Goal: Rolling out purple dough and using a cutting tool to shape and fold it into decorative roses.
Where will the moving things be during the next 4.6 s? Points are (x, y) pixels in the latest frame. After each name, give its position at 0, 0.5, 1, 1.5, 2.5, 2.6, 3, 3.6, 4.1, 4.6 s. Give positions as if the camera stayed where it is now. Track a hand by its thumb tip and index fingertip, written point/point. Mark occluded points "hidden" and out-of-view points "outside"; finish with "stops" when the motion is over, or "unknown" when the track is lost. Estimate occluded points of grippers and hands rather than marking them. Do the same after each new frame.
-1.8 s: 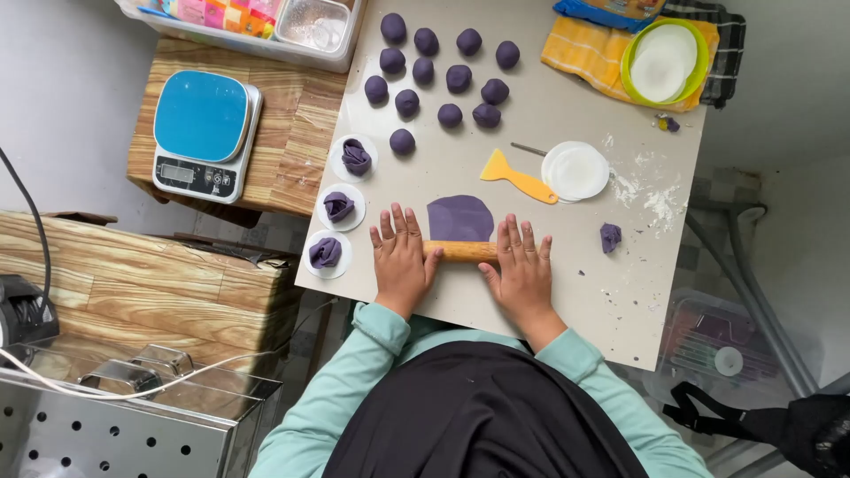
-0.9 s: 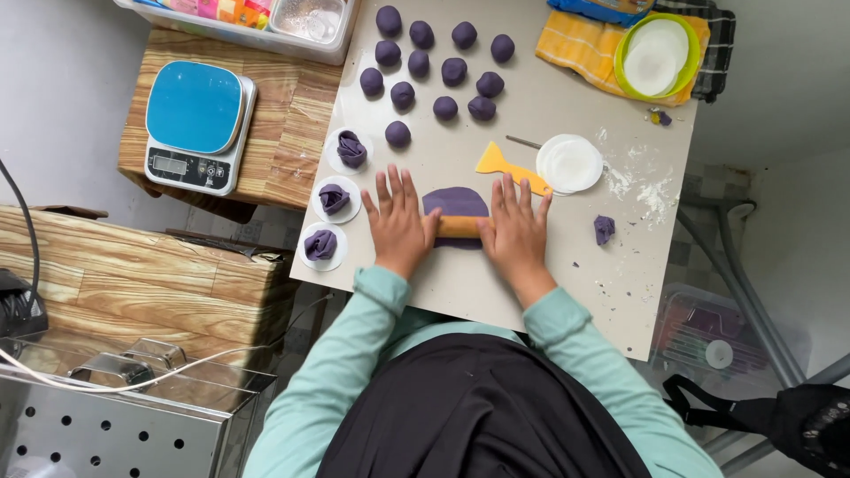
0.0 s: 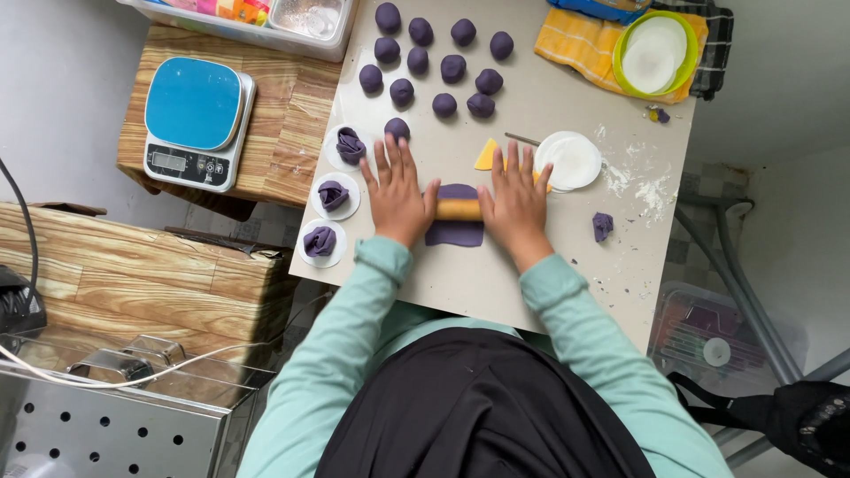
wooden rolling pin: (458, 210) (457, 218) (459, 212) (510, 185) (588, 101) stops
yellow plastic dough cutter: (505, 167) (505, 167) (505, 167) (505, 167) (505, 167) (515, 177) (518, 197) (535, 209) (492, 231) (491, 236)
left hand: (440, 180)/(404, 141) (437, 199)/(406, 163) (443, 187)/(411, 149) (449, 252)/(416, 207) (461, 258)/(444, 210) (459, 257)/(442, 210) (459, 266)/(450, 223) (442, 253)/(440, 237) (440, 253)/(438, 244) (439, 253)/(438, 244)
right hand: (480, 189)/(497, 151) (478, 206)/(496, 171) (476, 195)/(494, 157) (536, 208)/(544, 186) (516, 194)/(525, 169) (521, 194)/(530, 177) (522, 204)/(537, 195) (551, 186)/(553, 189) (483, 227)/(495, 210) (482, 237)/(492, 229)

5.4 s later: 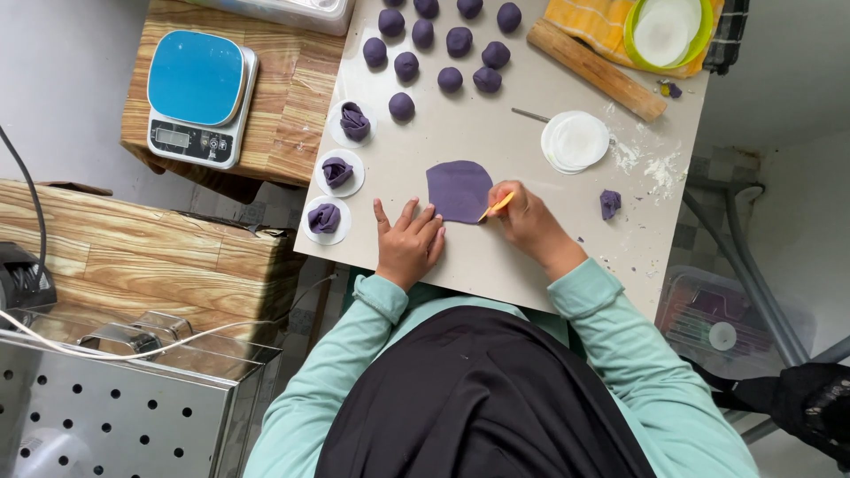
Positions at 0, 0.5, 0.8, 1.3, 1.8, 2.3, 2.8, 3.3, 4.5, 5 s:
yellow plastic dough cutter: (498, 206) (535, 212) (568, 216) (564, 217) (570, 216) stops
left hand: (444, 229)/(442, 217) (483, 239)/(480, 213) (483, 228)/(487, 213) (485, 220)/(484, 220) (481, 221)/(486, 216) (478, 220)/(476, 221) (473, 218)/(476, 219) (475, 219)/(480, 216) (479, 239)/(483, 216) (478, 237)/(480, 216)
right hand: (487, 208)/(499, 203) (531, 212)/(546, 210) (568, 218)/(583, 216) (568, 222)/(580, 219) (577, 220)/(587, 218) stops

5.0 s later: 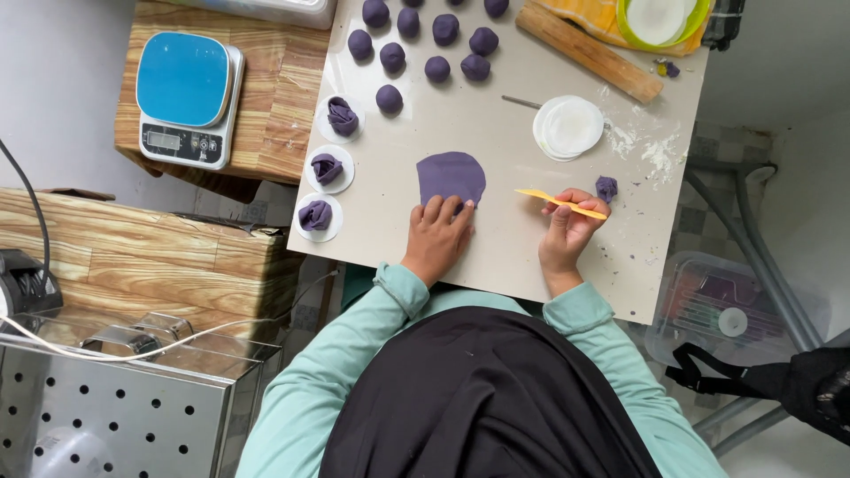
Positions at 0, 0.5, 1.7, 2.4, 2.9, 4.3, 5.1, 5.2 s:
left hand: (470, 228)/(470, 208) (477, 211)/(465, 209) (470, 209)/(470, 213) (468, 220)/(472, 209) (469, 224)/(473, 207) (469, 223)/(474, 205) (484, 233)/(483, 201) (485, 236)/(484, 201)

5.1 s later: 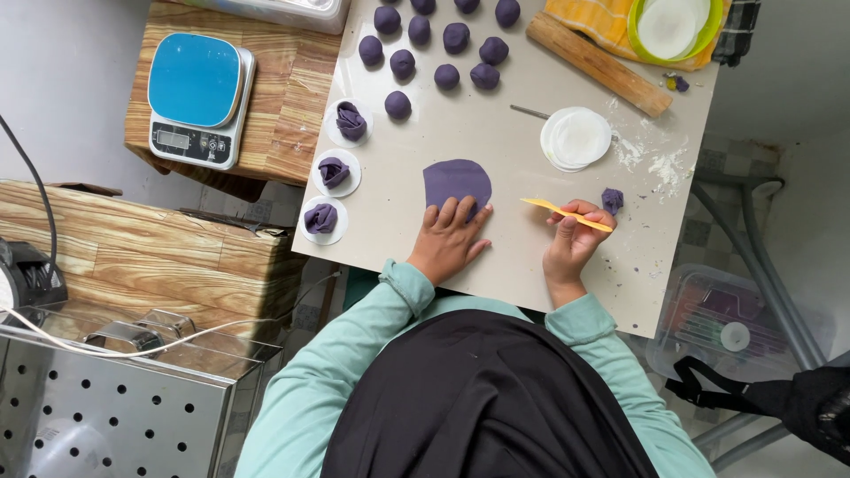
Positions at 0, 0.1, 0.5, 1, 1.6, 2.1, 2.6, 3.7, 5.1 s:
left hand: (489, 242)/(489, 209) (490, 244)/(490, 209) (489, 252)/(484, 212) (484, 259)/(481, 219) (500, 261)/(485, 215) (508, 259)/(488, 211) (507, 254)/(489, 206) stops

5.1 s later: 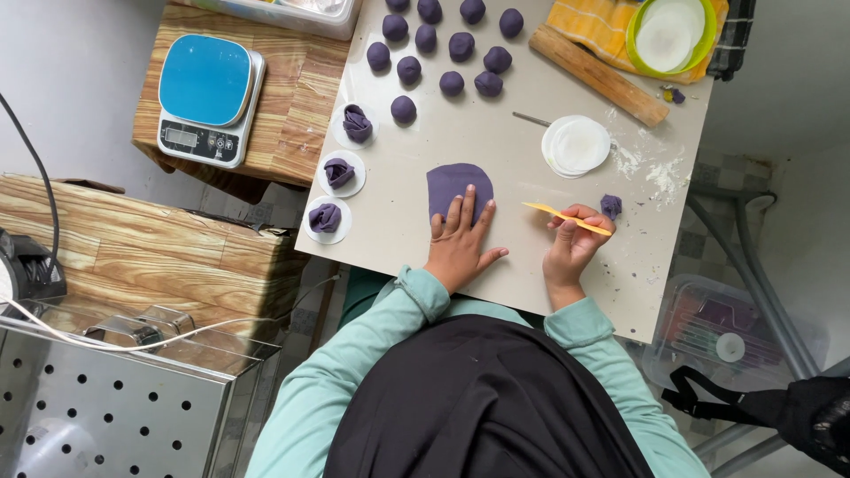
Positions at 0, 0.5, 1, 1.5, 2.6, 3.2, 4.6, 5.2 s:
yellow plastic dough cutter: (567, 218) (566, 219) (568, 217) (567, 218) (499, 218) (508, 202) (515, 181) (512, 181)
right hand: (574, 223)/(586, 221) (573, 223)/(587, 222) (575, 222)/(587, 220) (575, 222)/(586, 222) (490, 221)/(502, 208) (503, 202)/(513, 187) (510, 176)/(515, 157) (505, 178)/(508, 160)

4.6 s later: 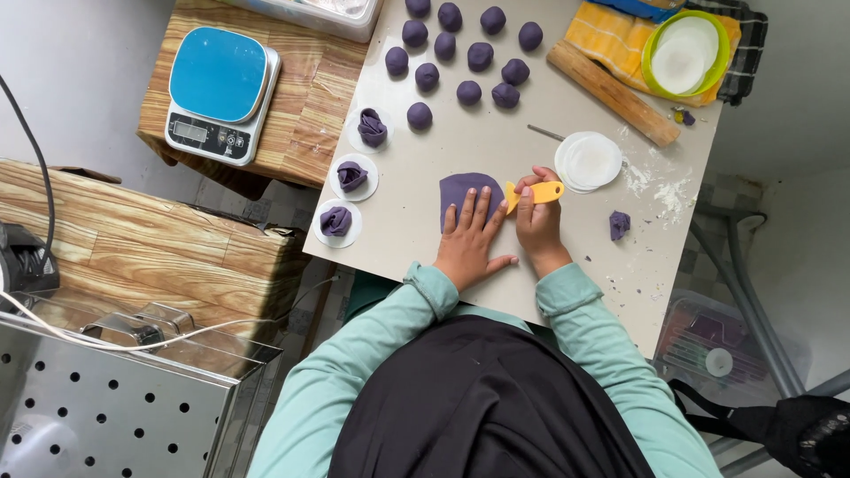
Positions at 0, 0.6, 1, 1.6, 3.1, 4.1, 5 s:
wooden rolling pin: (612, 93) (612, 93) (612, 93) (612, 93) (612, 93) (541, 145) (484, 225)
left hand: (518, 262)/(504, 203) (518, 259)/(508, 203) (519, 260)/(510, 204) (523, 259)/(508, 203) (503, 274)/(494, 219) (465, 221)/(446, 177) (458, 215)/(436, 174)
right hand: (529, 189)/(534, 170) (523, 190)/(527, 172) (539, 188)/(548, 165) (528, 184)/(536, 161) (540, 195)/(544, 176) (575, 178)/(590, 152) (499, 259)/(519, 219)

